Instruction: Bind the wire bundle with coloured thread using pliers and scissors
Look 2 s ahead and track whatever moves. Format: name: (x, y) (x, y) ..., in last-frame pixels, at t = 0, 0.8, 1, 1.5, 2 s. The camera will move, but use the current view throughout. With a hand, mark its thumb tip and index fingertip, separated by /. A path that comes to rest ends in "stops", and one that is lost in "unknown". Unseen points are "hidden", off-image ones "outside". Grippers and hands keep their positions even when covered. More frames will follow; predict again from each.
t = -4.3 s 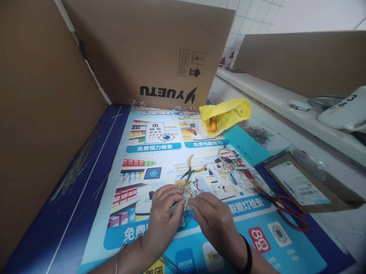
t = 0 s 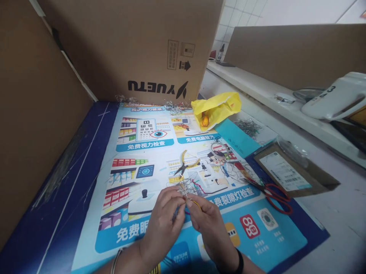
silver wire bundle with coloured thread: (186, 190) (188, 190) (188, 191) (188, 190) (178, 177)
left hand: (182, 204)/(188, 204) (183, 205)/(190, 205) (184, 207)/(191, 205) (183, 207)/(190, 201) (174, 187)/(179, 184)
right hand: (187, 200)/(184, 209) (191, 198)/(187, 204) (192, 198)/(187, 203) (190, 197)/(189, 203) (180, 179)/(180, 186)

